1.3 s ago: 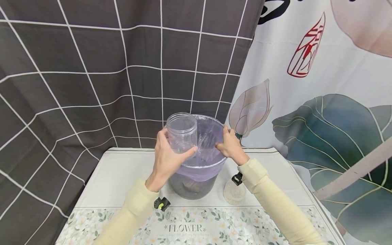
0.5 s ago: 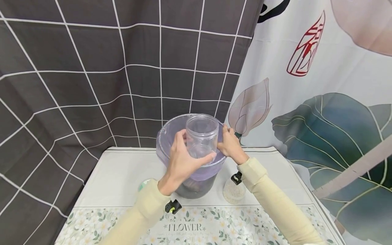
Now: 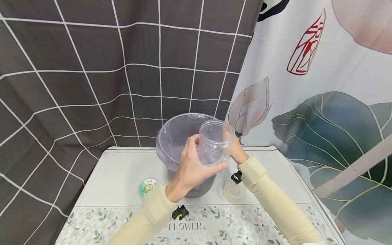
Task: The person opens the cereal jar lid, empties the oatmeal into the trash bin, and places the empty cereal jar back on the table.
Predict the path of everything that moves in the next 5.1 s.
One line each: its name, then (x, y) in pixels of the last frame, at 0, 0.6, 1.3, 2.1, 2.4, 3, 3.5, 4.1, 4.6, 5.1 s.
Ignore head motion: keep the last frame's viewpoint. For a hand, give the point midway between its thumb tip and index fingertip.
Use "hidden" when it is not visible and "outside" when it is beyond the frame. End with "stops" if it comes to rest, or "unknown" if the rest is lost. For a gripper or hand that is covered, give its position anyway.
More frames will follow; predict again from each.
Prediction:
empty clear plastic jar: (214, 144) (225, 146) (226, 155) (228, 165) (228, 168) (228, 176) (229, 182) (227, 189) (224, 194) (221, 197)
left hand: (217, 150) (228, 155) (228, 161) (230, 171) (230, 173) (230, 182) (231, 188) (229, 195) (226, 200) (224, 204)

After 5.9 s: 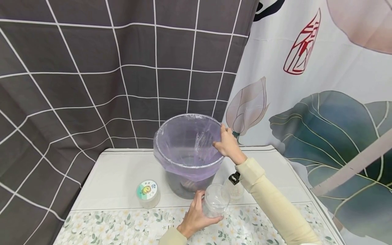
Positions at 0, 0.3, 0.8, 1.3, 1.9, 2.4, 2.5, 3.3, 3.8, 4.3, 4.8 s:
left hand: (218, 206) (218, 209) (217, 208) (216, 207) (215, 208) (214, 208) (214, 208) (214, 209) (214, 210) stops
right hand: (221, 132) (221, 132) (221, 132) (221, 132) (221, 132) (221, 133) (221, 132) (221, 132) (218, 127) (234, 128) (237, 155)

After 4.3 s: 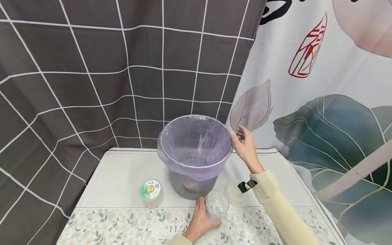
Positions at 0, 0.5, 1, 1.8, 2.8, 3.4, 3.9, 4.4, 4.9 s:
clear jar of oatmeal: (235, 194) (235, 194) (233, 195) (233, 193) (238, 188) (233, 188) (217, 197) (208, 204) (205, 205)
translucent jar lid: (236, 189) (236, 189) (235, 189) (235, 188) (241, 183) (239, 184) (225, 192) (218, 197) (215, 199)
left hand: (216, 211) (214, 212) (214, 216) (215, 212) (221, 201) (222, 198) (217, 200) (216, 203) (212, 206)
right hand: (238, 129) (241, 157) (236, 179) (236, 187) (244, 180) (240, 180) (224, 188) (216, 193) (211, 195)

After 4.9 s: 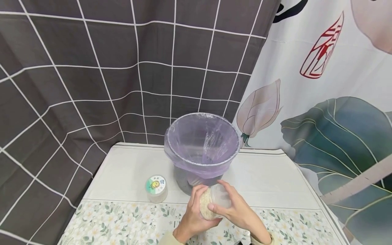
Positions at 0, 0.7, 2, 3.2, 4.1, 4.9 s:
clear jar of oatmeal: (210, 203) (209, 206) (207, 205) (202, 207) stops
translucent jar lid: (220, 198) (219, 202) (216, 202) stops
left hand: (217, 205) (215, 207) (213, 205) (213, 211) stops
right hand: (217, 194) (213, 195) (210, 197) (207, 206) (206, 210) (208, 197)

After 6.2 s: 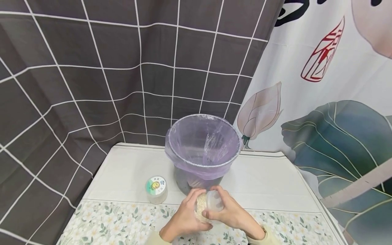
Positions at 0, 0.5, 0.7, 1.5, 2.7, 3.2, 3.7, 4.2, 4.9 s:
clear jar of oatmeal: (203, 206) (198, 208) (198, 208) (199, 211) (193, 207) (192, 205) (190, 204) (190, 202) (190, 200)
translucent jar lid: (214, 203) (211, 206) (211, 206) (210, 208) (217, 202) (226, 193) (230, 188) (234, 185) (239, 187)
left hand: (212, 210) (208, 211) (208, 211) (210, 211) (201, 209) (198, 208) (196, 206) (195, 204) (195, 202)
right hand: (209, 202) (206, 207) (205, 208) (204, 209) (212, 199) (223, 189) (230, 184) (235, 180) (240, 183)

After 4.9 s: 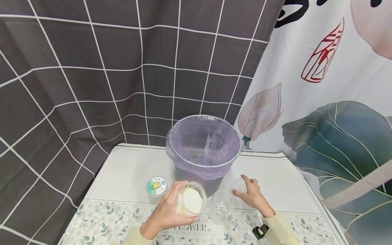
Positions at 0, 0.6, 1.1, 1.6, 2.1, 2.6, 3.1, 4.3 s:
clear jar of oatmeal: (190, 200) (191, 200) (190, 198) (190, 196) (188, 193) (187, 191) (185, 188) (182, 183)
translucent jar lid: (239, 187) (239, 192) (239, 195) (240, 197) (240, 198) (242, 200) stops
left hand: (195, 202) (195, 202) (194, 200) (195, 197) (193, 195) (192, 193) (190, 190) (186, 184)
right hand: (241, 184) (240, 192) (240, 195) (238, 198) (239, 196) (241, 189) (242, 183) (246, 165)

